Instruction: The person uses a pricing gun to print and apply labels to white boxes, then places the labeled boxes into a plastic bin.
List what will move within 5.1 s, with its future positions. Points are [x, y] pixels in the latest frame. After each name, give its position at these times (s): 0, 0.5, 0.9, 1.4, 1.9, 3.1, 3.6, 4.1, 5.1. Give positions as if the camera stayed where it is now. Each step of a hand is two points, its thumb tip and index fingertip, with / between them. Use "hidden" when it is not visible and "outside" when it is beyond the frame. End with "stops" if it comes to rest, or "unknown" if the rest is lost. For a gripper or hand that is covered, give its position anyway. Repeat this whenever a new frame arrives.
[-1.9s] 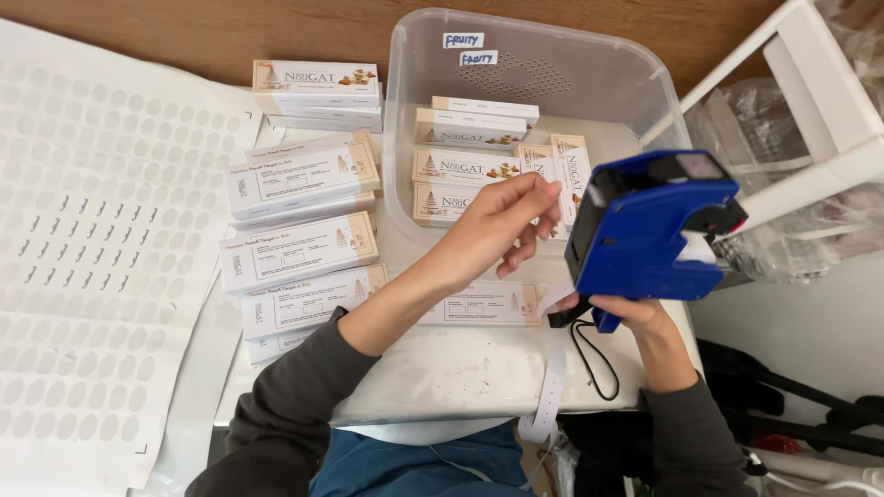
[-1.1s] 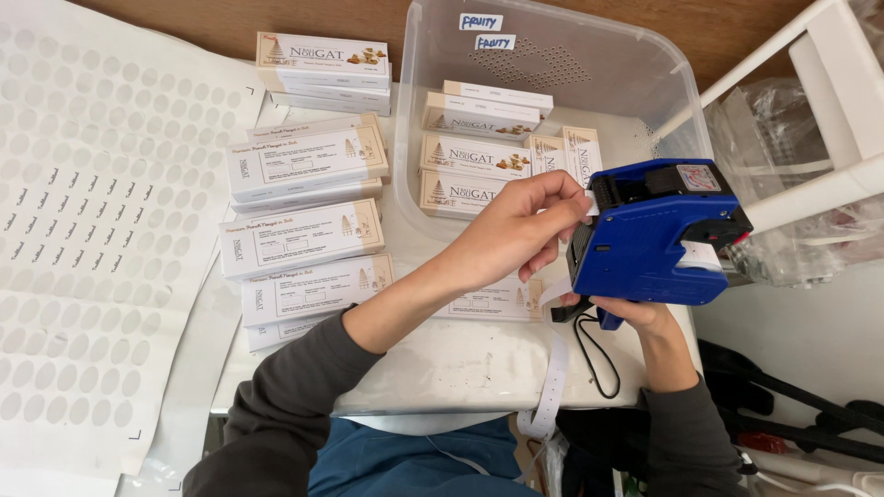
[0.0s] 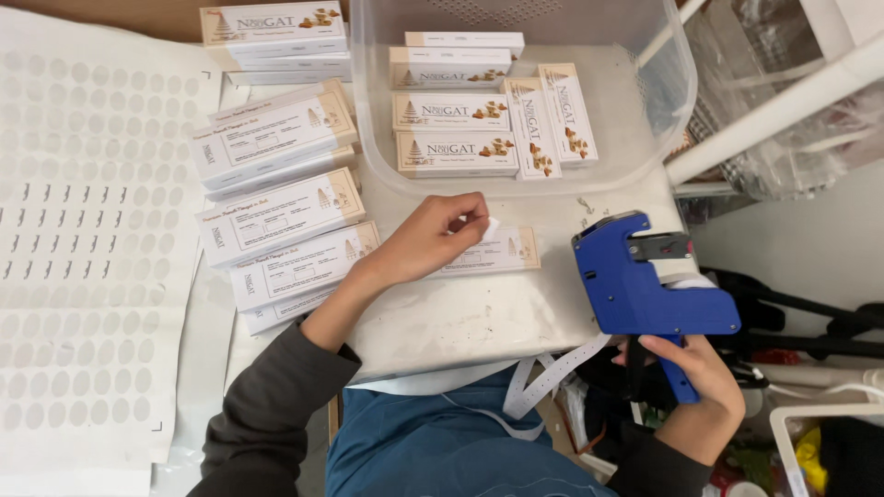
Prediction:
blue pricing gun: [642, 287] [648, 262] [634, 254] stops
small white label: [490, 229] [482, 253] [468, 257] [476, 273] [468, 264] [464, 264] [458, 260] stops
left hand: [488, 223]/[472, 239] [476, 246]/[464, 262] [468, 250]/[453, 264] [458, 279]/[453, 287] [449, 272]/[444, 278] [445, 270]/[439, 277] [445, 285]/[444, 233] [431, 284]/[438, 233] [440, 279]/[438, 237]
right hand: [639, 335]/[621, 345] [648, 288]/[632, 303] [649, 273]/[652, 295] [492, 259]/[485, 275] [481, 263]/[477, 275] [471, 264]/[469, 265] stops

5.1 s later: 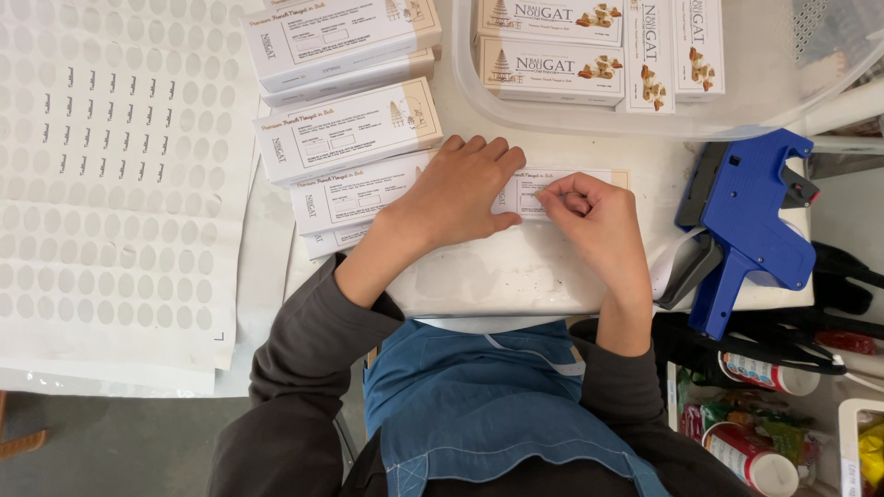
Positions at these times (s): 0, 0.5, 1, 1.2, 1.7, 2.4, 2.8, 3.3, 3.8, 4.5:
white nougat box: [558, 195] [558, 195] [558, 195] [558, 195] [563, 193] [529, 191] [326, 113] [328, 97] [348, 97] [348, 97]
left hand: [511, 221]/[514, 171] [509, 224]/[516, 169] [515, 194]/[514, 165] [516, 194]/[514, 167] [516, 236]/[507, 169] [479, 228]/[472, 146] [314, 170]/[254, 87] [297, 135]/[199, 42] [354, 78]/outside outside
right hand: [546, 199]/[545, 200] [545, 201]/[547, 204] [543, 204]/[544, 205] [540, 204]/[545, 203] [594, 207]/[640, 164] [563, 227]/[591, 162] [392, 142]/[375, 78] [369, 135]/[390, 37] [511, 106]/[521, 48] outside

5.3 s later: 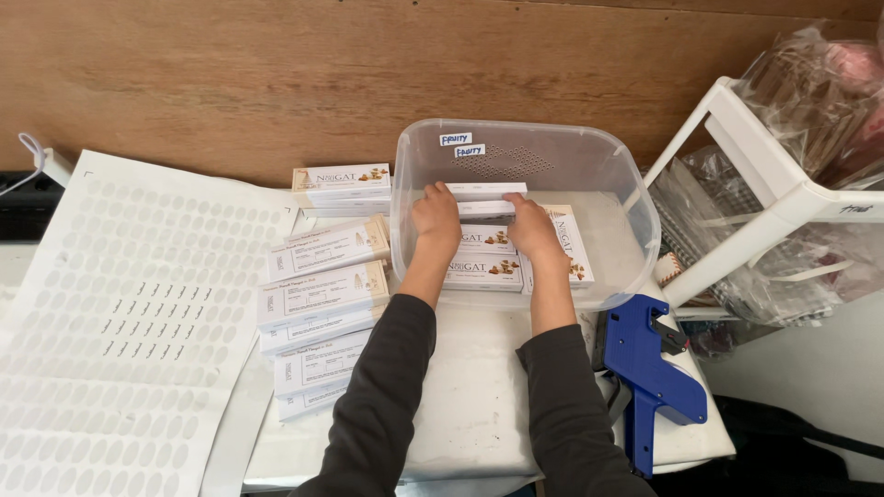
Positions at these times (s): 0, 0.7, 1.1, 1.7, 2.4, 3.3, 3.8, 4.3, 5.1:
white nougat box: [481, 208] [488, 208] [526, 254] [476, 358] [491, 353] [483, 344] stops
left hand: [439, 226]/[437, 195] [467, 209]/[458, 193] [489, 242]/[469, 211] [493, 382]/[479, 327] [458, 378]/[441, 337] [434, 370]/[427, 329] [438, 372]/[430, 331] [545, 398]/[552, 371] [629, 425]/[614, 393]
right hand: [516, 225]/[506, 199] [500, 232]/[518, 206] [542, 259]/[578, 246] [468, 351]/[478, 336] [529, 368]/[548, 331] [548, 375]/[569, 328] [546, 377]/[565, 330] [644, 395]/[656, 389] [642, 406]/[645, 429]

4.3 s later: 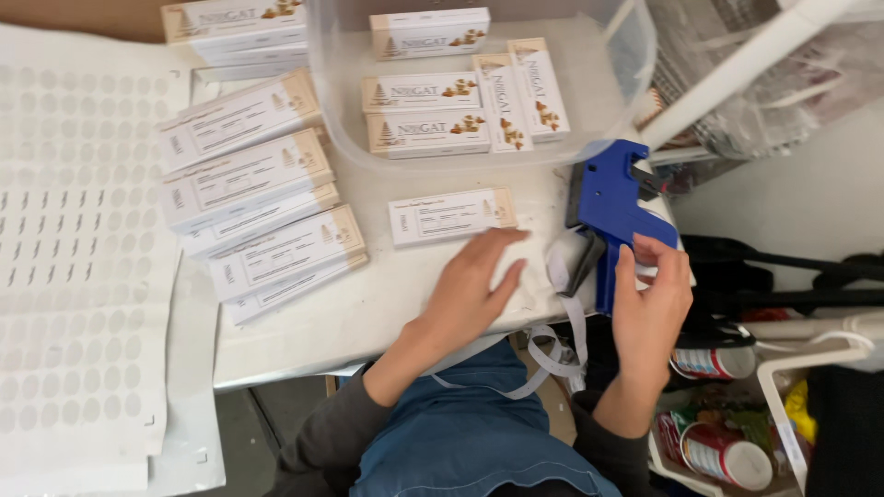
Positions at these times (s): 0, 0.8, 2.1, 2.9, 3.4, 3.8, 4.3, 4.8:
blue pricing gun: [619, 210] [628, 214] [645, 105] [641, 107] [648, 115] [647, 114] stops
left hand: [525, 267]/[532, 238] [606, 280]/[591, 250] [619, 165]/[610, 117] [616, 162]/[603, 134] [620, 173]/[612, 125] [618, 172]/[609, 127] [615, 172]/[608, 127] [611, 171]/[601, 130]
right hand: [626, 249]/[638, 241] [618, 259]/[618, 280] [594, 187]/[589, 145] [599, 189]/[573, 161] [613, 184]/[585, 202] [616, 178]/[586, 203] [611, 177]/[580, 204] [606, 176]/[581, 205]

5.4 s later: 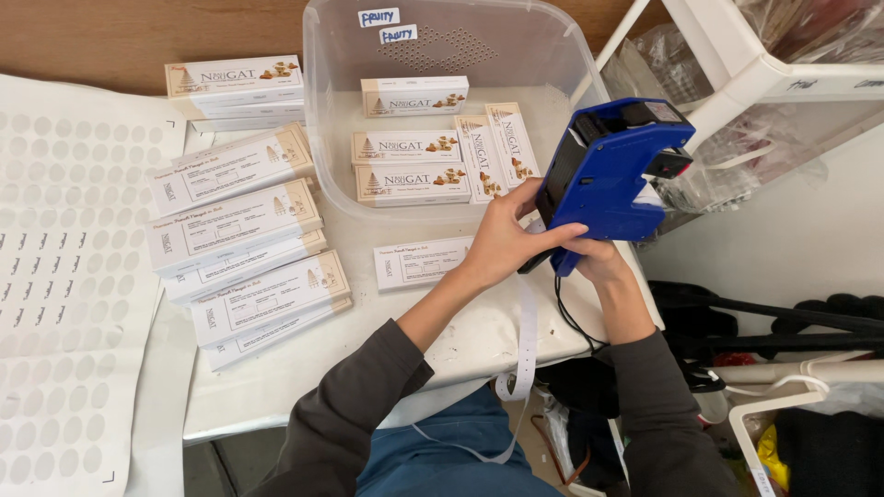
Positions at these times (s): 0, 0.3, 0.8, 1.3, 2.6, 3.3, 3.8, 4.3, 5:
blue pricing gun: [610, 179] [617, 191] [608, 204] [603, 206] [610, 251] [592, 245] stops
small white label: hidden [573, 159] [537, 180] [531, 186] [465, 253] [465, 268] [441, 266] [446, 247] [430, 257]
left hand: [582, 229]/[567, 188] [508, 168]/[507, 164] [527, 178]/[537, 199] [526, 185]/[529, 199] [460, 247]/[460, 260] [459, 260]/[463, 274] [434, 256]/[435, 272] [417, 239]/[417, 241] [414, 256]/[416, 263]
right hand: [556, 234]/[556, 225] [551, 234]/[549, 225] [557, 276]/[549, 267] [570, 248]/[557, 240] [594, 273]/[559, 266] [571, 279]/[579, 300] [451, 251]/[452, 266] [461, 241]/[457, 248] [446, 251]/[436, 244]

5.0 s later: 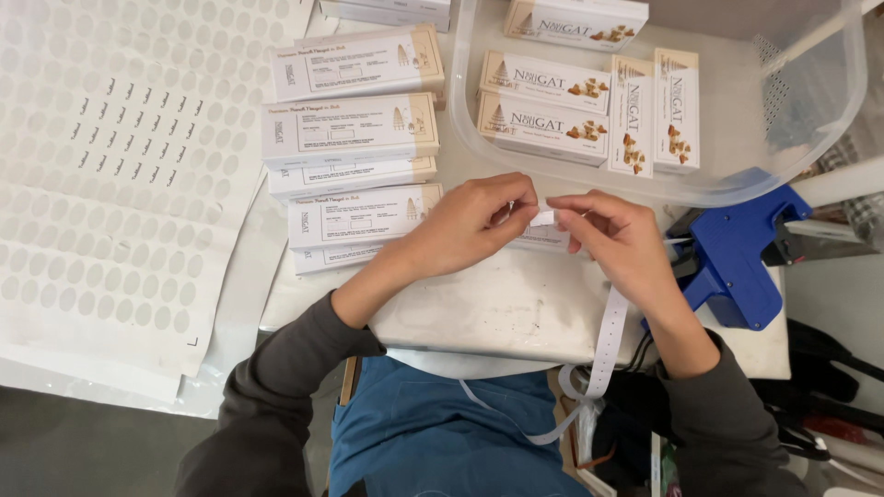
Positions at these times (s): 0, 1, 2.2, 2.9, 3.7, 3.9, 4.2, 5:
small white label: [543, 217] [522, 214] [519, 224] stops
left hand: [530, 212]/[528, 221] [509, 205]/[506, 198] [487, 246]/[503, 223] [486, 227]/[514, 215] [489, 246]/[507, 227] [492, 246]/[508, 227] [494, 245]/[507, 227] [490, 240]/[497, 200]
right hand: [562, 214]/[552, 204] [540, 219]/[535, 220] [528, 230]/[537, 234] [529, 229]/[540, 232] [530, 228]/[540, 233] [529, 226]/[539, 231] [535, 210]/[543, 230] [551, 230]/[518, 222]

